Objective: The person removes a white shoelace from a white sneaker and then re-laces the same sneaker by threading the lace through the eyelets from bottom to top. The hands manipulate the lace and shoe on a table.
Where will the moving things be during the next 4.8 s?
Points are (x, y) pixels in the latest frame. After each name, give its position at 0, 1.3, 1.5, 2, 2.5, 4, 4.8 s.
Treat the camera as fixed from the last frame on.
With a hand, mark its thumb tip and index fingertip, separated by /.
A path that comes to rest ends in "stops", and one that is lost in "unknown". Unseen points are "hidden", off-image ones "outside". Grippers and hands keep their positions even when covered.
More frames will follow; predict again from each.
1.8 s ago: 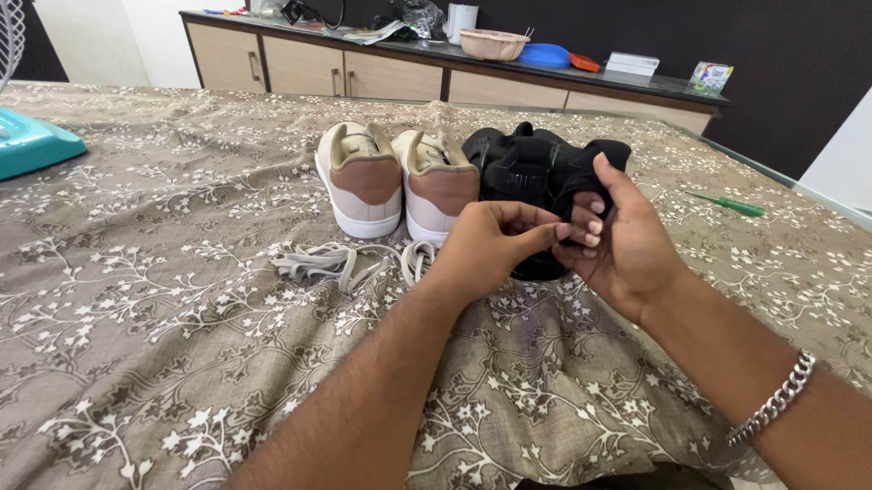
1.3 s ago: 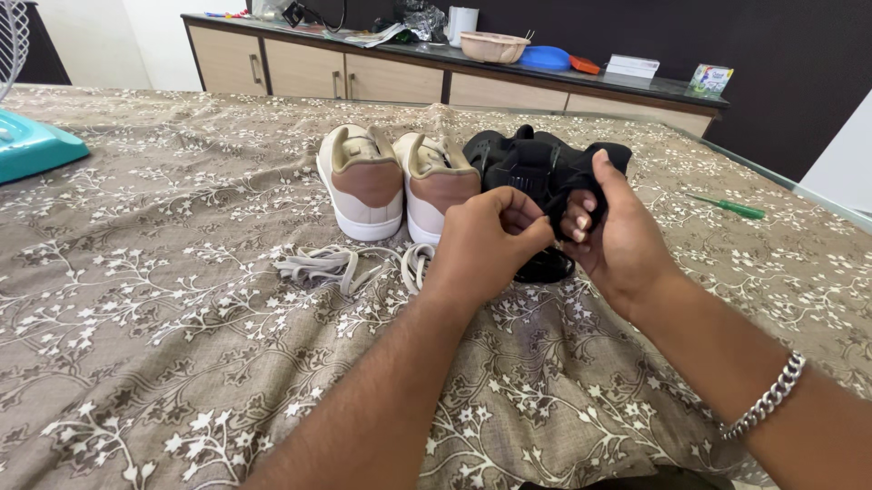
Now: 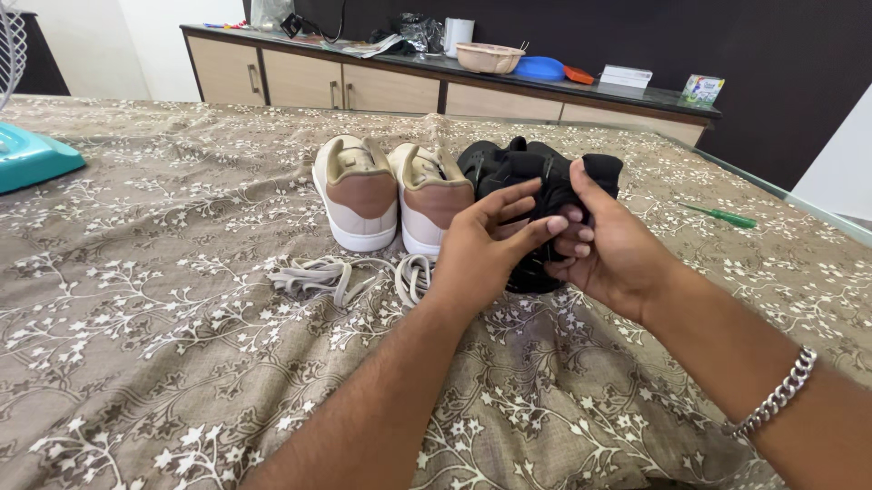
black shoelace: (561, 220) (585, 228) (615, 223) (616, 258) (601, 271) (611, 280) (611, 280)
white shoelace: (320, 278) (320, 278) (320, 278) (320, 278) (320, 278) (330, 278) (274, 180)
left hand: (550, 226)/(535, 185) (567, 234)/(548, 200) (561, 270)/(553, 231) (539, 283)/(546, 275) (546, 266)/(538, 260) (328, 252)/(323, 238) (272, 168)/(276, 173)
right hand: (582, 162)/(581, 217) (579, 206)/(560, 209) (617, 199)/(599, 212) (619, 230)/(614, 251) (604, 245)/(617, 243) (589, 228)/(610, 217) (508, 260)/(526, 246)

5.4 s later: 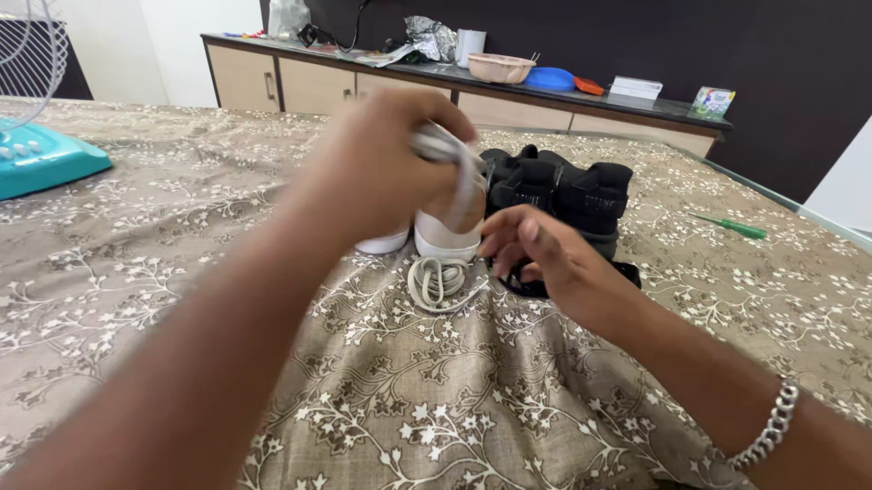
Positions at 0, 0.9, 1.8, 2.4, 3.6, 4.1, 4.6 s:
white shoelace: (450, 157) (567, 225) (563, 235) (500, 226) (574, 200) (501, 36) (547, 117)
left hand: (450, 173)/(469, 140) (281, 180)/(269, 152) (578, 261)/(559, 205) (458, 214)/(441, 206) (596, 229)/(555, 248) outside/(279, 22) outside
right hand: (532, 221)/(488, 242) (697, 153)/(674, 182) (632, 170)/(568, 192) (586, 198)/(590, 245) (711, 160)/(691, 164) (818, 156)/(793, 164) (729, 185)/(791, 199)

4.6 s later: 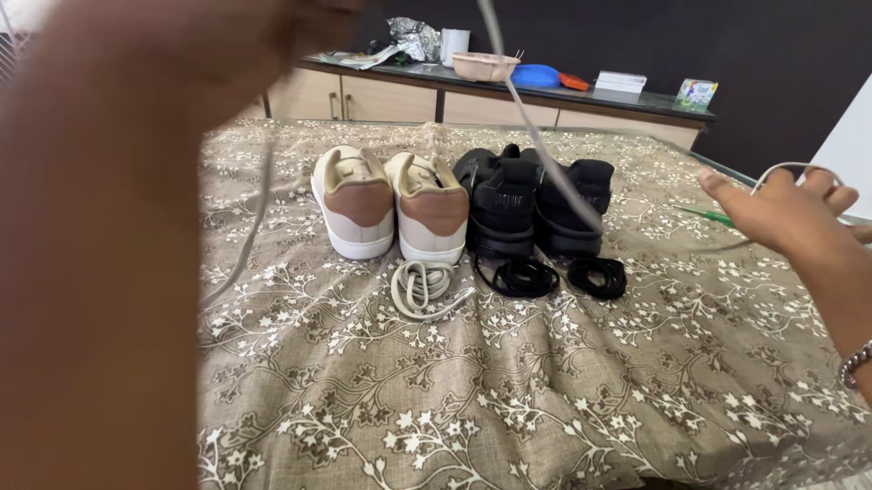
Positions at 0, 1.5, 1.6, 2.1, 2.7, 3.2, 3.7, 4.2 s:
white shoelace: (525, 116) (735, 320) (753, 310) (658, 308) (661, 294) (654, 281) (637, 280) (707, 209)
white sneaker with tan heel: (354, 200) (346, 151) (353, 119) (485, 159) (488, 176) (491, 175) (480, 152) (480, 152)
left hand: outside (349, 223)/(350, 163) (358, 216)/(358, 166) (489, 279)/(505, 246) (492, 318)/(512, 280) (509, 321)/(511, 276) (640, 168)/(604, 149) (389, 133)/(420, 173)
right hand: (710, 177)/(770, 189) outside/(782, 29) (751, 38)/(726, 71) (573, 250)/(590, 262) (620, 192)/(602, 211) (618, 173)/(594, 188) (665, 40)/(619, 77) (852, 102)/(842, 138)

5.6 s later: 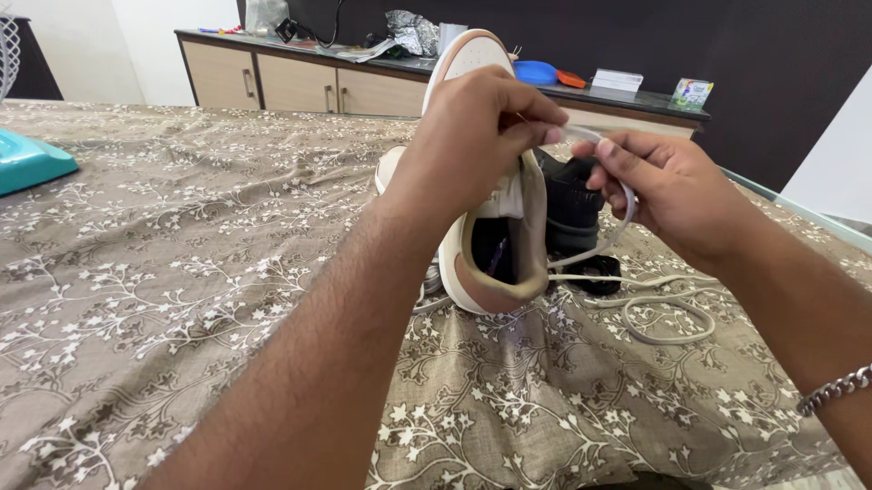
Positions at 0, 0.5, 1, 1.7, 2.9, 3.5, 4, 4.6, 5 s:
white shoelace: (613, 242) (618, 263) (592, 272) (607, 248) (619, 285) (620, 281) (589, 279) (614, 281) (578, 272)
white sneaker with tan heel: (497, 193) (494, 181) (491, 170) (496, 189) (510, 191) (511, 188) (512, 188) (500, 175) (489, 174)
left hand: (550, 133)/(557, 113) (532, 111)/(457, 51) (494, 132)/(416, 84) (517, 116)/(484, 96) (525, 120)/(517, 98) (527, 123)/(521, 108) (521, 121)/(514, 115) (470, 94)/(467, 84) (426, 58)/(419, 51)
right hand: (605, 144)/(574, 153) (590, 150)/(567, 160) (563, 162)/(546, 173) (582, 126)/(570, 124) (544, 115)/(538, 111) (537, 125)/(544, 122) (539, 128)/(549, 106) (524, 125)/(541, 106) (510, 118)/(534, 92)

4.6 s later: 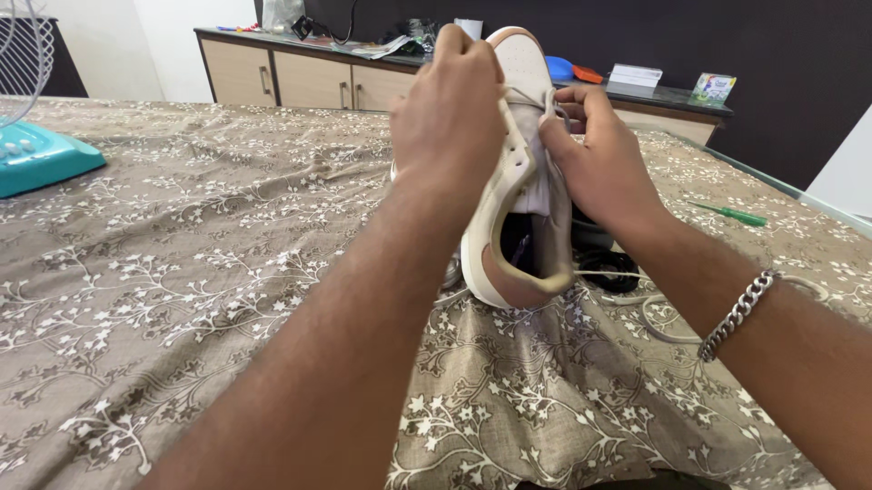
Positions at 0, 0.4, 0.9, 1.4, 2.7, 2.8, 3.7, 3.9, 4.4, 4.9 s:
white shoelace: (634, 278) (598, 268) (602, 271) (603, 272) (600, 271) (600, 271) (599, 273) (450, 85) (432, 107) (442, 133)
left hand: (489, 88)/(486, 78) (447, 51)/(440, 44) (513, 73)/(468, 23) (510, 96)/(453, 51) (481, 101)/(438, 46) (484, 100)/(436, 44) (458, 89)/(440, 67) (416, 73)/(400, 62) (352, 106)/(339, 102) (365, 72)/(360, 69)
right hand: (544, 120)/(560, 100) (529, 113)/(553, 86) (585, 47)/(554, 55) (510, 69)/(493, 64) (499, 110)/(499, 101) (498, 111)/(498, 100) (488, 133)/(500, 71) (489, 143)/(501, 69) (495, 145)/(496, 80) (489, 145)/(508, 72)

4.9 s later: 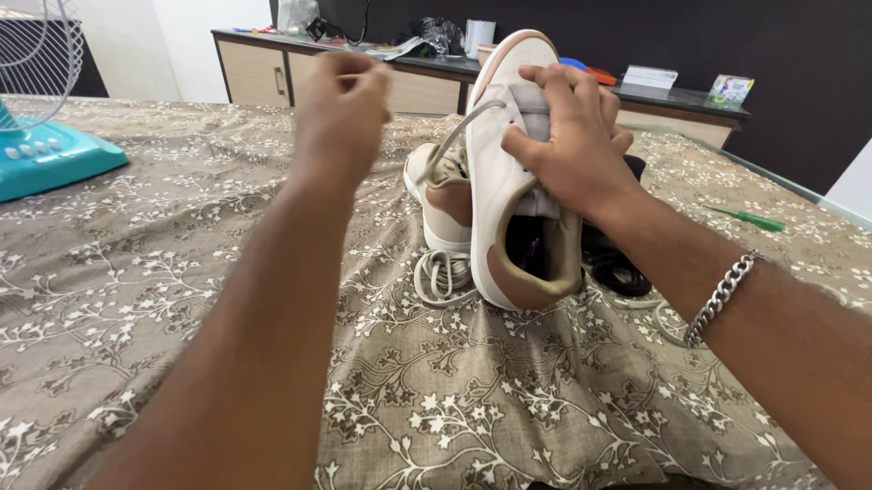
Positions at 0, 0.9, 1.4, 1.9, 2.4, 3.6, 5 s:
white shoelace: (456, 133) (490, 109) (465, 121) (398, 176) (444, 223) (444, 183) hidden
left hand: (382, 74)/(376, 71) (490, 107)/(478, 115) (434, 139)/(446, 159) (308, 235)/(311, 265) (456, 129)/(427, 138) (413, 124)/(438, 133) (166, 202)/(116, 190)
right hand: (503, 145)/(523, 73) (501, 148)/(502, 91) stops

